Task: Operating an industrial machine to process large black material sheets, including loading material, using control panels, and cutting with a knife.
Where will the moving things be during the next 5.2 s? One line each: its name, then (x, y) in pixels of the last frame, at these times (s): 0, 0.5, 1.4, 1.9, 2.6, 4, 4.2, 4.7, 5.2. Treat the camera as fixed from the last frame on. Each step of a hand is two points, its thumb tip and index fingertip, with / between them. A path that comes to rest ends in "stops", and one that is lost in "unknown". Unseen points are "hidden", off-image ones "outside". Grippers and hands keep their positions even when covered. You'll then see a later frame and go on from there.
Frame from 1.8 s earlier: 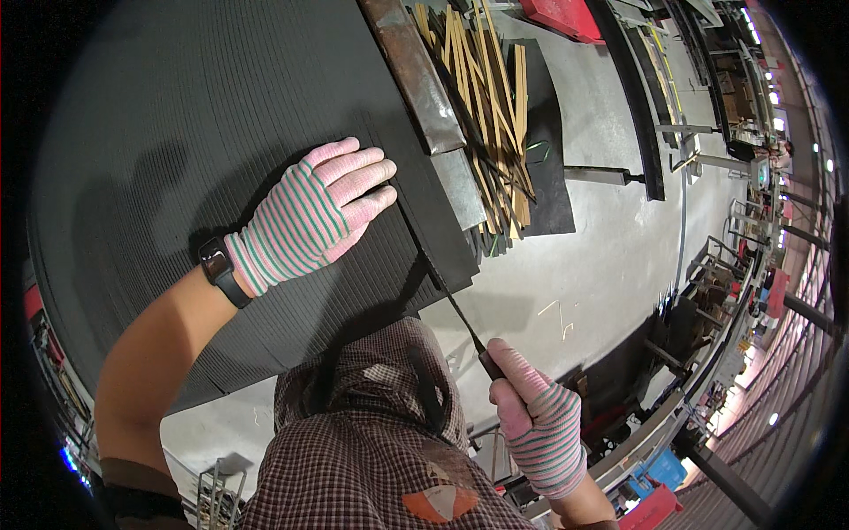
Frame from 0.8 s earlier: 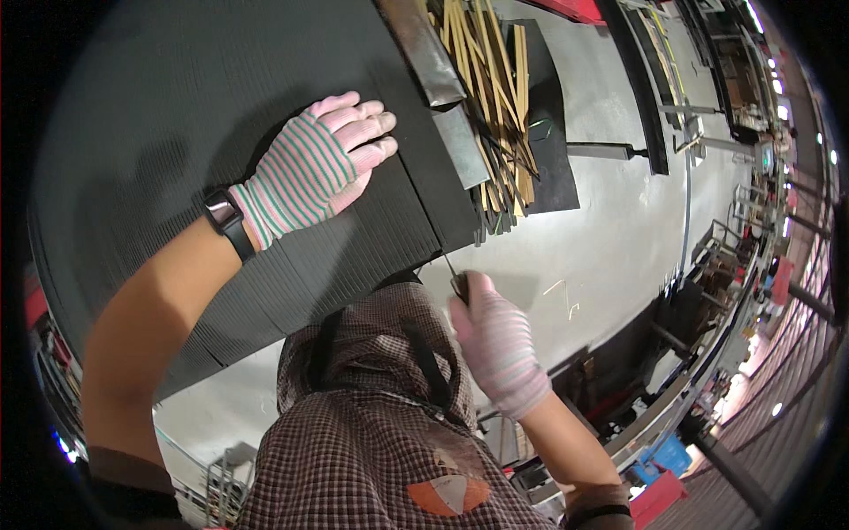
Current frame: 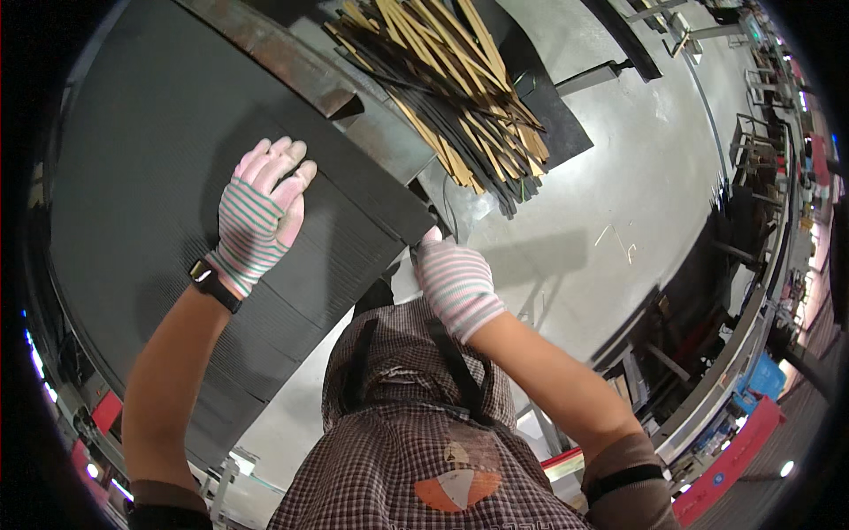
long knife with dark handle: (413, 252) (425, 257) (138, 297) stops
stack of black offcut strips: (316, 139) (316, 139) (316, 139) (316, 136) (363, 155) (638, 227) (664, 242) (641, 304) (641, 304)
wide rusty metal bar: (259, 42) (259, 42) (259, 42) (259, 42) (259, 42) (259, 42) (259, 42) (259, 42) (516, 253)
left hand: (291, 189)/(306, 167) (289, 189)/(297, 162) (284, 189)/(304, 163) (284, 191)/(299, 169) (285, 180)/(303, 156) (508, 371)/(517, 350) (556, 396)/(566, 381) (619, 409)/(627, 399) (624, 389)/(630, 381)
right hand: (424, 261)/(437, 252) (443, 265)/(449, 263) (374, 295)/(391, 245) (399, 241)/(423, 203) (470, 291)/(464, 248) (663, 239)/(653, 249) (692, 271)/(682, 270) (676, 343)/(676, 312) (623, 367)/(628, 342)

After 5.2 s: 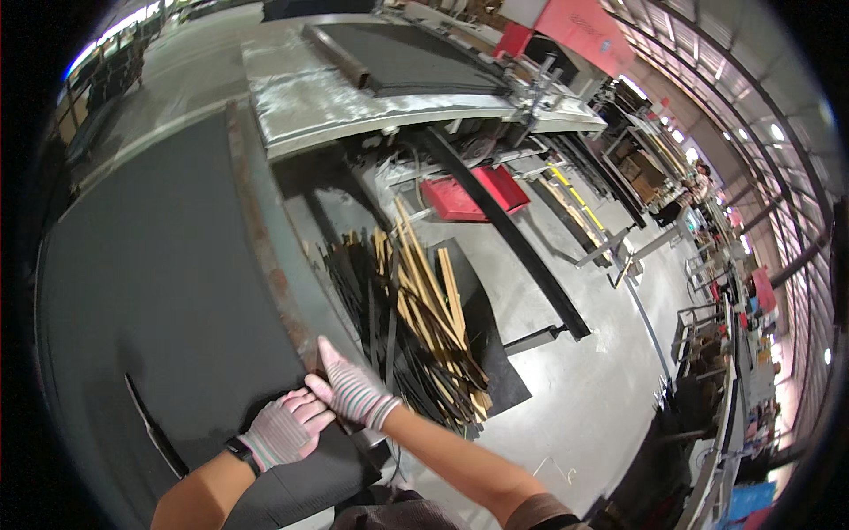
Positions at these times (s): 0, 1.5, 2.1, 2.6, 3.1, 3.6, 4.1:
wide rusty metal bar: (265, 245) (323, 25) stops
long narrow metal bar: hidden hidden (536, 63) (513, 47) (513, 46) (518, 58) (552, 114)
left hand: (317, 429)/(328, 416) (574, 361)/(568, 367) (571, 250)/(568, 258) (557, 204)/(557, 212) (528, 183)/(519, 194) (520, 158)/(514, 165) (567, 148)/(559, 152)
right hand: (312, 376)/(324, 336) (625, 347)/(621, 347) (558, 115)/(557, 115) (517, 90)/(514, 83) (539, 88)/(538, 85) (559, 99)/(559, 101) (613, 162)/(611, 162)

